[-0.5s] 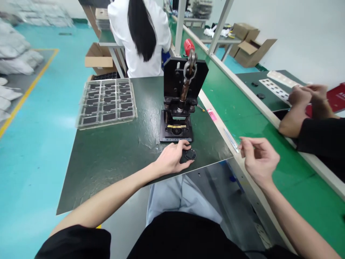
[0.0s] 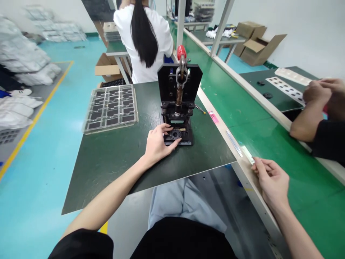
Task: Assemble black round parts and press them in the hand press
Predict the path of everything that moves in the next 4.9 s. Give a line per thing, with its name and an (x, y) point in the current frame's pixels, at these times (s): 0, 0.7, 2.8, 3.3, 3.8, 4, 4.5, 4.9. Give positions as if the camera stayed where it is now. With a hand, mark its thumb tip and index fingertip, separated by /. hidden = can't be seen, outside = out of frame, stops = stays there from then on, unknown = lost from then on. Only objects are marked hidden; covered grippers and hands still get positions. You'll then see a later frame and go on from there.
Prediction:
black round part: (175, 134) (176, 131) (176, 131) (176, 131) (173, 130) (173, 131) (265, 168) (268, 161)
left hand: (177, 139)/(168, 127) (161, 120)/(155, 116) unknown
right hand: (254, 158)/(253, 161) (254, 158)/(252, 162) (250, 157)/(257, 150) (180, 143)/(187, 135) (168, 129)/(175, 126) (169, 131)/(174, 126) (260, 169)/(262, 162) (268, 162)/(272, 167)

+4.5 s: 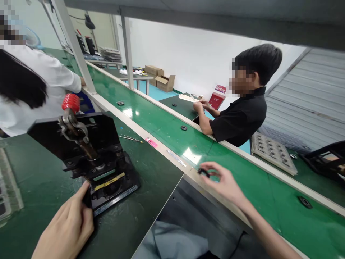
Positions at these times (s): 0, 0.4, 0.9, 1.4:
black round part: (204, 173) (203, 164) (193, 154) (193, 154)
right hand: (202, 176)/(200, 169) (204, 165)/(208, 167) (195, 161)/(198, 164) (198, 163)/(195, 154)

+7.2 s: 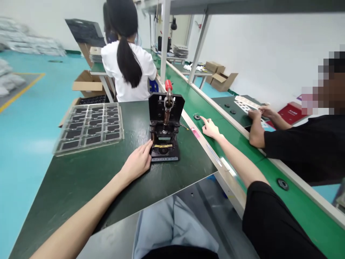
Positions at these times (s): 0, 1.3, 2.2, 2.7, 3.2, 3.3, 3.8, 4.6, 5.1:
black round part: (197, 117) (187, 167) (192, 170) (185, 169) (183, 164) (181, 164) (166, 168) (158, 177) (158, 178)
left hand: (149, 154)/(153, 142) (173, 177)/(181, 162) unknown
right hand: (203, 127)/(200, 118) (180, 169)/(185, 173) (180, 181)/(181, 170) (181, 176)/(181, 171) (231, 171)/(232, 163) (230, 173)/(229, 168) (226, 167)/(227, 169) (166, 147)/(167, 149) (165, 146)/(163, 147)

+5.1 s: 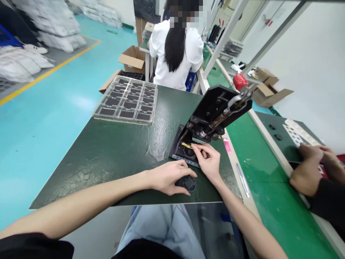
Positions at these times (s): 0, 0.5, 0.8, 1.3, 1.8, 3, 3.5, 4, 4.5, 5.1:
black round part: (188, 183) (190, 181) (190, 180) (191, 180) (190, 180) (194, 177) (198, 178) (198, 176) (193, 180) (192, 177)
left hand: (189, 196)/(197, 176) (189, 193)/(197, 174) (189, 192)/(196, 173) (191, 192)/(195, 170) (191, 192)/(194, 171) (199, 181)/(191, 165) (201, 184)/(191, 168) (199, 183)/(192, 168) (194, 187)/(191, 172) (191, 187)/(190, 171)
right hand: (195, 145)/(192, 145) (195, 145)/(192, 146) (195, 145)/(192, 146) (202, 172)/(201, 178) (198, 176)/(199, 183) (196, 171)/(199, 176) (218, 163)/(210, 163) (214, 163)/(206, 156) (213, 168)/(207, 161) (203, 171)/(198, 174)

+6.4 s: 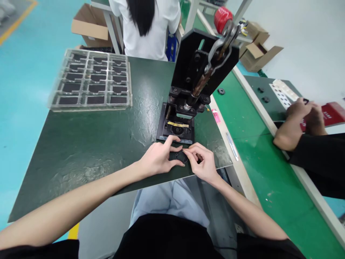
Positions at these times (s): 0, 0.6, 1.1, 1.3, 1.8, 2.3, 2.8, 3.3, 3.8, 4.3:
black round part: (181, 156) (181, 155) (179, 127) (179, 126) (180, 127) (178, 129) stops
red-handled press lever: (223, 20) (223, 20) (223, 20) (223, 20) (223, 20) (223, 20) (223, 20) (239, 86) outside (219, 12)
left hand: (183, 164)/(179, 143) (185, 163)/(177, 145) (183, 132)/(169, 123) (183, 133)/(170, 121) (181, 134)/(169, 121) (173, 136)/(170, 123) (172, 140)/(161, 121) (172, 140)/(161, 124) (172, 140)/(161, 124) (171, 136)/(162, 121)
right hand: (186, 151)/(185, 157) (238, 156)/(232, 156) (248, 169)/(243, 170) (248, 170)/(243, 170) (249, 170)/(243, 170) (270, 172)/(263, 174) (248, 27)/(226, 44) (222, 91)/(226, 77) (223, 55)/(224, 35) (180, 126)/(185, 125)

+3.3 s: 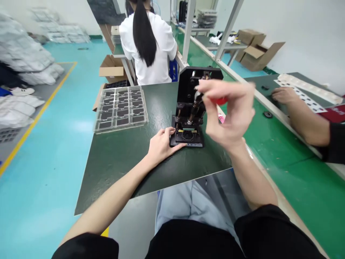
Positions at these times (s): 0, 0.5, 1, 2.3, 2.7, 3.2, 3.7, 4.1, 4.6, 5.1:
black round part: (188, 135) (188, 135) (187, 134) (277, 110) (280, 109) stops
black round part: (230, 101) (230, 101) (230, 101) (230, 101) (230, 101) (219, 122) (203, 151) (197, 153) stops
red-handled press lever: (218, 97) (226, 18) (203, 51) stops
left hand: (184, 144)/(173, 132) (184, 144)/(173, 132) (182, 141)/(174, 130) (183, 138)/(174, 130) (180, 139)/(173, 130) (181, 138)/(176, 130) (195, 158)/(198, 146) (194, 159)/(200, 152) (193, 159)/(196, 155) (192, 159)/(196, 155)
right hand: (208, 102)/(207, 95) (206, 80)/(205, 68) (189, 131)/(193, 130) (270, 110)/(275, 110) (271, 110)/(272, 110) (262, 133)/(254, 130) (210, 149)/(206, 145) (255, 144)/(249, 145) (237, 133)/(236, 133) (236, 133)/(239, 137)

